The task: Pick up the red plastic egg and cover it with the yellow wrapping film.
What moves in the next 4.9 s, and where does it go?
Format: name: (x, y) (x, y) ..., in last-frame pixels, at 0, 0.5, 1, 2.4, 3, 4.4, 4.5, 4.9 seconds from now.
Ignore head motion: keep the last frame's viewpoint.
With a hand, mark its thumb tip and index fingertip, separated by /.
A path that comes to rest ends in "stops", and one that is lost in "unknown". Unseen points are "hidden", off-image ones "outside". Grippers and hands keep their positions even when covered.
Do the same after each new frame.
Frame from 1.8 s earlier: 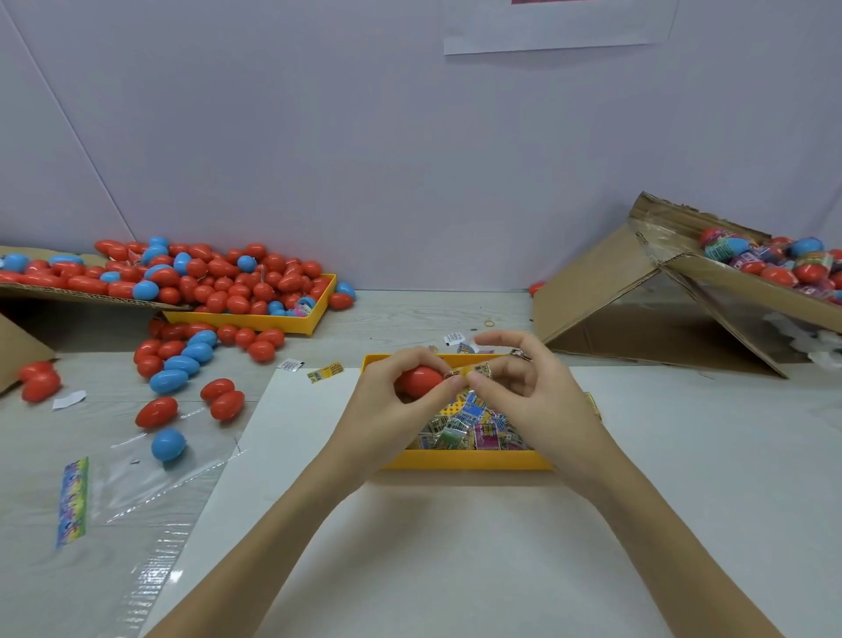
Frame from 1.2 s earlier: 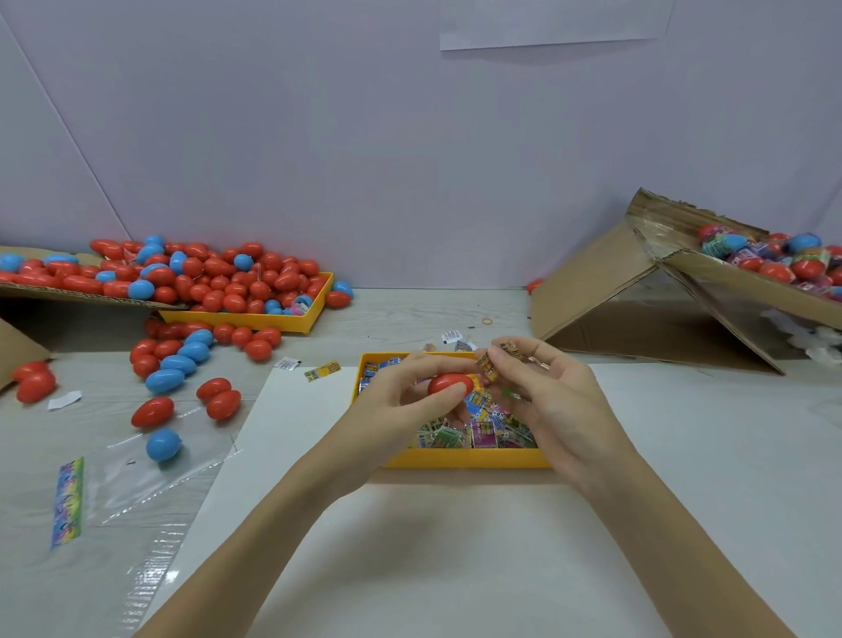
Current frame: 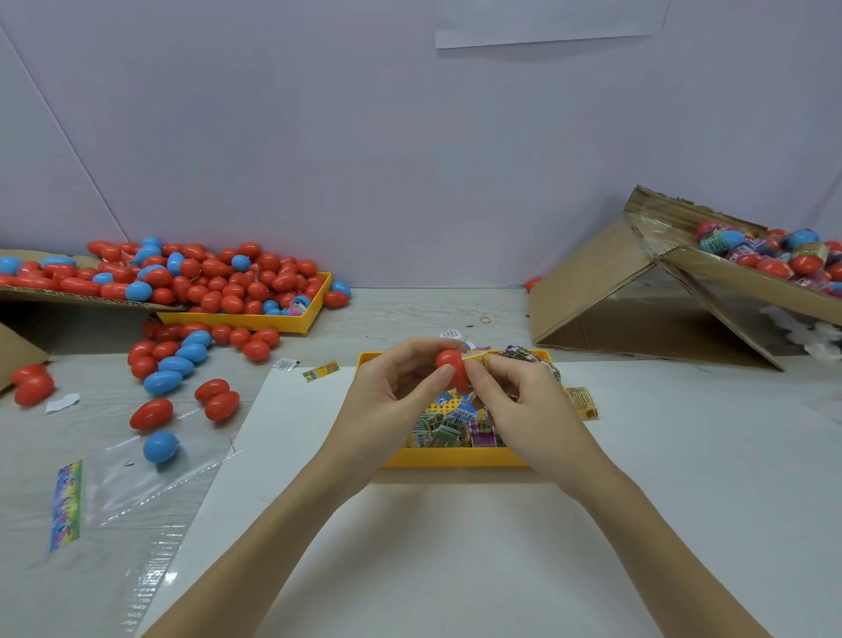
red plastic egg: (451, 368) (446, 358) (442, 350) (442, 349) (441, 351) (451, 379) (451, 373) (456, 371)
yellow wrapping film: (475, 357) (473, 363) (468, 356) (463, 352) (460, 352) (459, 384) (455, 379) (457, 374)
left hand: (450, 369)/(461, 344) (446, 363)/(453, 330) (439, 354)/(446, 324) (437, 359)/(442, 316) (436, 358)/(445, 319) (445, 376)/(453, 342) (441, 370)/(454, 341) (440, 365)/(453, 338)
right hand: (464, 356)/(460, 393) (461, 362)/(445, 367) (460, 360)/(442, 348) (458, 364)/(454, 349) (461, 364)/(457, 350) (456, 366)/(431, 387) (456, 360)/(429, 384) (459, 357)/(437, 377)

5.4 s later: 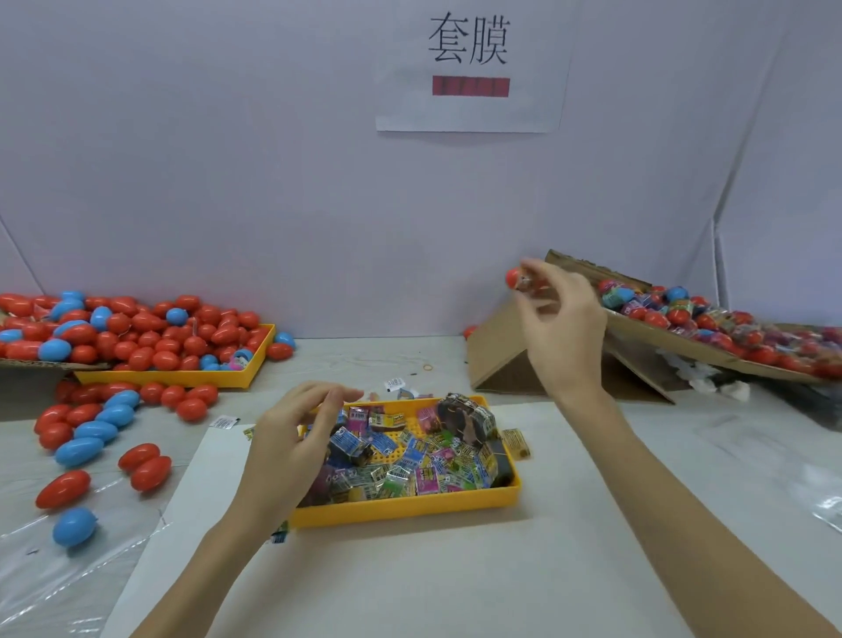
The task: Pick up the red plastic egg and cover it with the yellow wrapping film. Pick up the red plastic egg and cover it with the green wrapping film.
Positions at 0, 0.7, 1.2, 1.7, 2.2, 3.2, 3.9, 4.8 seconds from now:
red plastic egg: (521, 279) (590, 295) stops
yellow wrapping film: (528, 280) (596, 292) stops
red plastic egg: (150, 474) hidden hidden (342, 409) (366, 423) (356, 434) (373, 423) (387, 425)
green wrapping film: hidden hidden hidden (398, 460) (407, 425) (402, 431) (407, 419) (409, 418)
red plastic egg: (138, 458) (131, 461) (181, 433) (225, 408) stops
left hand: (335, 392)/(361, 394) (230, 421)/(209, 408) (209, 420)/(214, 402) (364, 417)/(360, 385) (373, 418)/(377, 391) (400, 425)/(394, 424) (390, 426)/(375, 404) (382, 417)/(396, 403)
right hand: (518, 293)/(523, 262) (419, 420)/(400, 415) (403, 443)/(382, 431) (397, 448)/(392, 450) (409, 411)/(402, 411) (399, 402)/(399, 391) (414, 404)/(409, 409) (417, 398)/(409, 404)

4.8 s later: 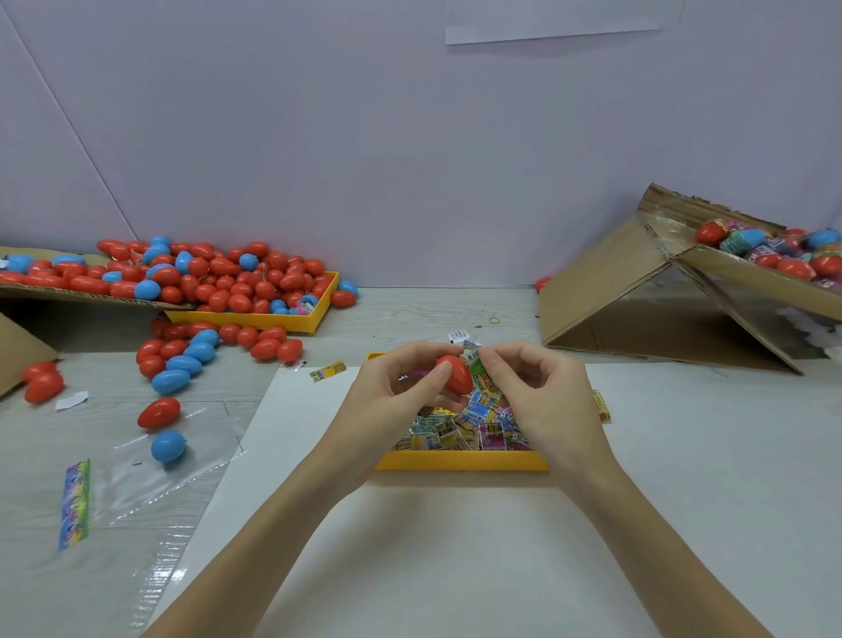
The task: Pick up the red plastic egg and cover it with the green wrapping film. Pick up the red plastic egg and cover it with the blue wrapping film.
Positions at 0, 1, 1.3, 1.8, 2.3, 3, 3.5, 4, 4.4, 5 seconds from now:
red plastic egg: (454, 374) (447, 355) (448, 362) (449, 368) (456, 382) hidden hidden (719, 225) hidden hidden
green wrapping film: (478, 368) (469, 351) (460, 368) (462, 376) (453, 378) hidden hidden (725, 222) hidden hidden
red plastic egg: (289, 351) (289, 351) (289, 351) (289, 351) (289, 351) (289, 351) (289, 351) (289, 351) (287, 348) (342, 334)
left hand: (447, 366)/(462, 353) (450, 359)/(453, 330) (452, 379)/(443, 325) (454, 378)/(454, 338) (438, 361)/(452, 342) (463, 392)/(457, 418) (472, 397)/(452, 428) (412, 348)/(409, 364) (316, 361)/(299, 331) (352, 336)/(345, 322)
right hand: (485, 349)/(476, 355) (469, 359)/(466, 350) (463, 359)/(441, 366) (462, 360)/(436, 378) (456, 358)/(426, 372) (658, 199)/(677, 208) (739, 231)/(765, 248) (607, 233)/(620, 208) (503, 355)/(488, 346) (493, 363)/(476, 359)

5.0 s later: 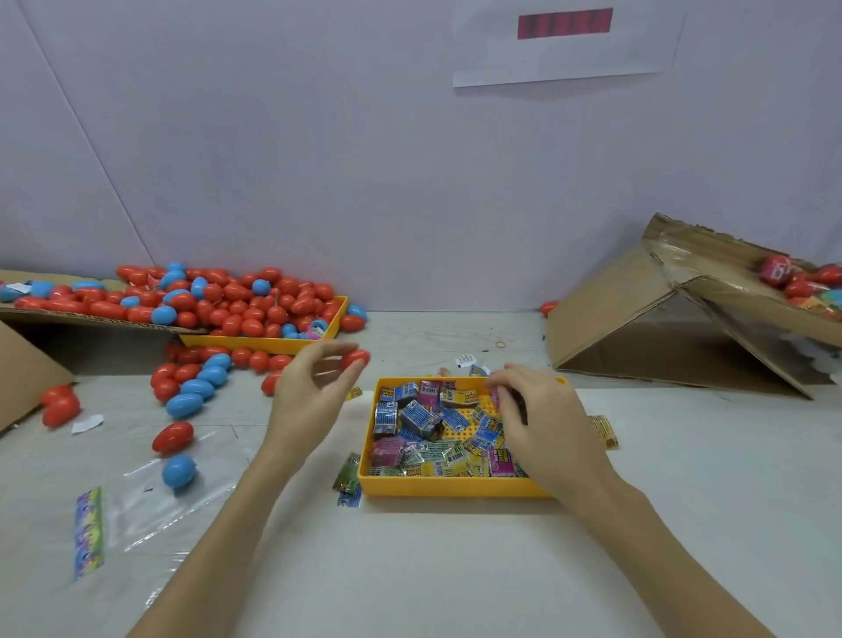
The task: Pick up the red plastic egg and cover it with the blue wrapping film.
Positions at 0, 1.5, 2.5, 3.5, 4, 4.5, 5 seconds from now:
red plastic egg: (354, 360) (428, 376) (448, 393) (466, 405) (449, 391) (448, 389) (456, 402)
blue wrapping film: hidden hidden (476, 396) (480, 383) (470, 387) (486, 380) (485, 376)
left hand: (363, 362)/(357, 348) (437, 366)/(430, 341) (462, 410)/(459, 376) (470, 406)/(471, 377) (459, 398)/(462, 373) (451, 389)/(457, 366) (459, 402)/(473, 382)
right hand: (501, 389)/(484, 385) (481, 390)/(471, 387) (489, 380)/(477, 393) (489, 373)/(485, 379) (478, 387)/(474, 383) (491, 382)/(490, 378) (483, 387)/(481, 378)

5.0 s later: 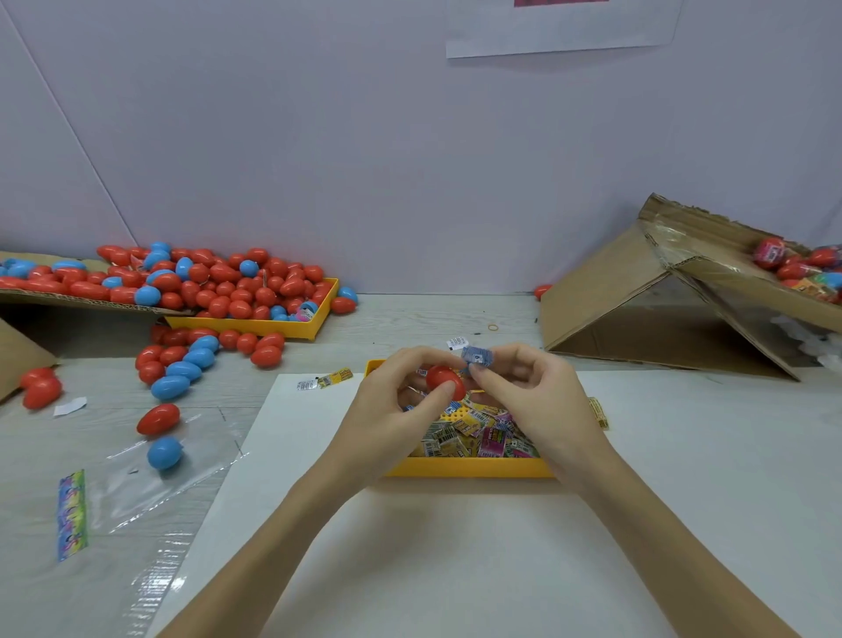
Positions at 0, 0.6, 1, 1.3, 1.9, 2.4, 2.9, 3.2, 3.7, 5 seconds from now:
red plastic egg: (446, 383) (444, 375) (442, 375) (440, 375) (439, 374) (437, 373) (442, 372) (441, 363) (441, 357) (440, 364)
blue wrapping film: (476, 357) (467, 370) (469, 368) (465, 372) (466, 365) (463, 370) (462, 369) (463, 357) stops
left hand: (449, 383)/(464, 363) (442, 374)/(453, 351) (440, 368)/(454, 350) (438, 369)/(452, 351) (438, 367)/(450, 348) (436, 367)/(448, 348) (440, 370)/(449, 349) (445, 371)/(446, 342) (441, 367)/(447, 331) (438, 368)/(450, 337)
right hand: (474, 368)/(472, 358) (472, 364)/(469, 383) (477, 355)/(474, 386) (471, 359)/(470, 387) (477, 353)/(471, 373) (474, 356)/(472, 380) (464, 367)/(464, 389) (464, 364)/(463, 374) (465, 362)/(458, 364) (465, 362)/(455, 365)

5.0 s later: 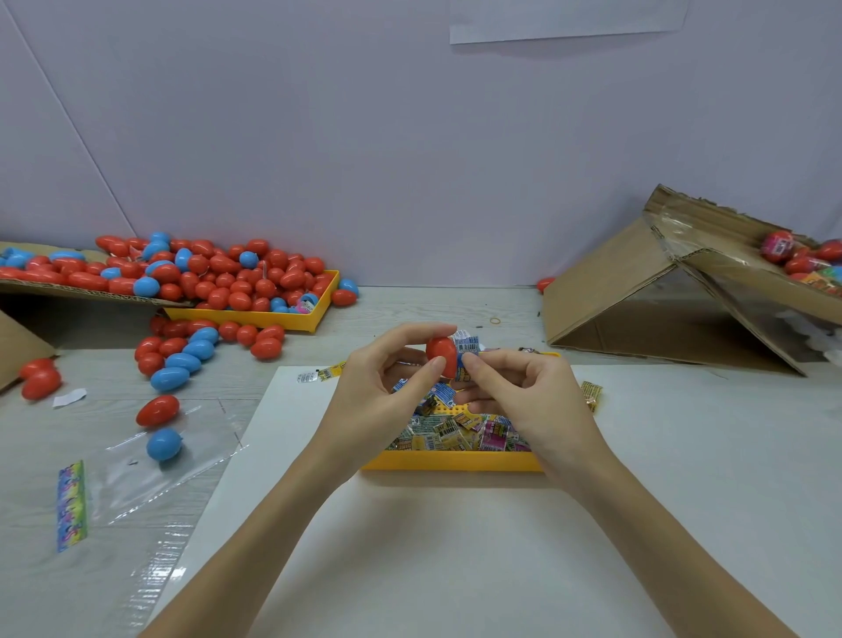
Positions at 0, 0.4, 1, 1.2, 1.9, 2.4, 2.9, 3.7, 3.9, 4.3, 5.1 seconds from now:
red plastic egg: (442, 357) (444, 352) (448, 363) (454, 360) (447, 374) (438, 355) (445, 367) (444, 364) (446, 368) (462, 345) hidden
blue wrapping film: (466, 351) (466, 352) (459, 377) (465, 369) (456, 386) (430, 364) (445, 373) (446, 363) (446, 367) (460, 345) hidden
left hand: (439, 361)/(452, 329) (445, 366)/(448, 321) (443, 362)/(454, 340) (443, 357)/(461, 336) (451, 379)/(456, 345) (422, 335)/(448, 341) (441, 347)/(453, 356) (434, 345)/(448, 348) (435, 348)/(449, 353) (430, 346)/(452, 351) (439, 403)/(440, 366)
right hand: (467, 355)/(457, 358) (463, 355)/(451, 361) (459, 356)/(434, 390) (464, 344)/(433, 393) (453, 355)/(424, 388) (470, 357)/(461, 344) (436, 384)/(450, 351) (449, 381)/(443, 335) (451, 384)/(442, 337) (468, 364)/(467, 314) (548, 335)/(532, 340)

